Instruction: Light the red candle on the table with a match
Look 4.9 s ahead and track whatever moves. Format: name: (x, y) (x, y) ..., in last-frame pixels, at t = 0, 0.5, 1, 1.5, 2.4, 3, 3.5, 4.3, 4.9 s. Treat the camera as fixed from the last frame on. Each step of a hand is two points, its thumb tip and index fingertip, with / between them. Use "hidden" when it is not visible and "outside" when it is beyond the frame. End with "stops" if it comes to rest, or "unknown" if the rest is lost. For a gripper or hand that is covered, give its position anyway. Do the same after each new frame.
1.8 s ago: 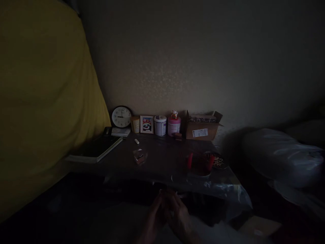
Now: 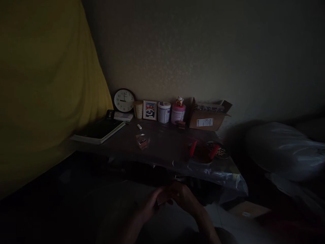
small matchbox: (164, 197) (162, 197) (162, 197) (162, 197) (159, 190) (157, 187) (160, 186) (163, 185) (164, 185)
left hand: (164, 189)/(170, 188) (163, 187)/(168, 188) (162, 187)/(168, 188) (162, 188)/(168, 187) (158, 180)/(164, 179) (154, 177)/(158, 182) (156, 178)/(159, 178) (160, 182)/(164, 178) (161, 181)/(164, 178)
right hand: (172, 192)/(169, 196) (172, 193)/(168, 195) (170, 193)/(168, 198) (172, 192)/(169, 195) (172, 183)/(170, 182) (166, 186)/(168, 188) (160, 191)/(162, 190) (176, 177)/(176, 175) (171, 181)/(169, 181)

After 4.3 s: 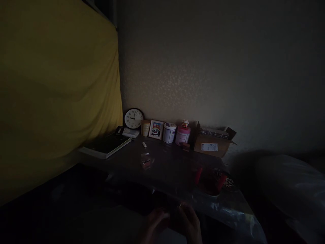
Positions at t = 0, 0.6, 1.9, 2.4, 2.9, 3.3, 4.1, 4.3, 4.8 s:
small matchbox: (165, 218) (165, 218) hidden hidden (173, 220) (176, 218) (176, 215) (176, 215) (177, 220)
right hand: (179, 209)/(179, 206) (173, 214)/(171, 213) unknown

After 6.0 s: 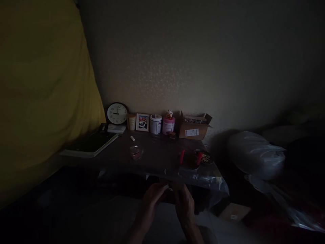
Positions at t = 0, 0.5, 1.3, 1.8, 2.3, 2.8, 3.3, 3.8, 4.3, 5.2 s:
small matchbox: (166, 189) (165, 188) (164, 190) (157, 186) (144, 186) stops
wooden matchstick: hidden hidden hidden (182, 176) (191, 169) (190, 166) (189, 163) (189, 159) (189, 155) (188, 150)
left hand: (164, 187)/(167, 185) (163, 186)/(164, 184) (166, 186)/(166, 185) (155, 186)/(156, 184) (140, 185)/(143, 183) (138, 190)/(141, 185) (138, 189)/(141, 186) (139, 188)/(142, 186) (141, 184)/(144, 184) (140, 185)/(143, 184)
right hand: (177, 189)/(173, 187) (182, 183)/(179, 182) (179, 189)/(175, 188) (187, 178)/(185, 177) (195, 172)/(193, 172) (194, 168)/(192, 168) (193, 165)/(191, 165) (193, 162)/(192, 162) (193, 159)/(193, 158) (192, 152)/(191, 152)

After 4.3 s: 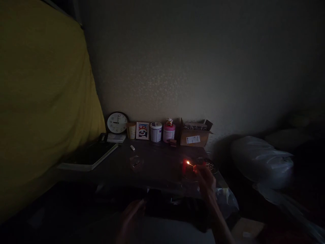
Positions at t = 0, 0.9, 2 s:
right hand: (196, 170)/(195, 168) (194, 162)/(193, 162) (192, 162)/(191, 162)

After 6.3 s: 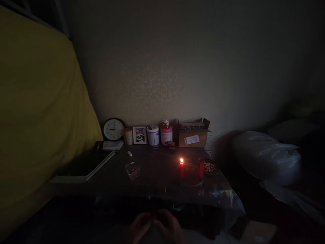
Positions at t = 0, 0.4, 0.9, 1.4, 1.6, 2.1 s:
left hand: (153, 217)/(152, 218) (150, 222)/(151, 219) stops
right hand: (154, 220)/(154, 216) (151, 223)/(151, 220) (151, 224)/(151, 221) stops

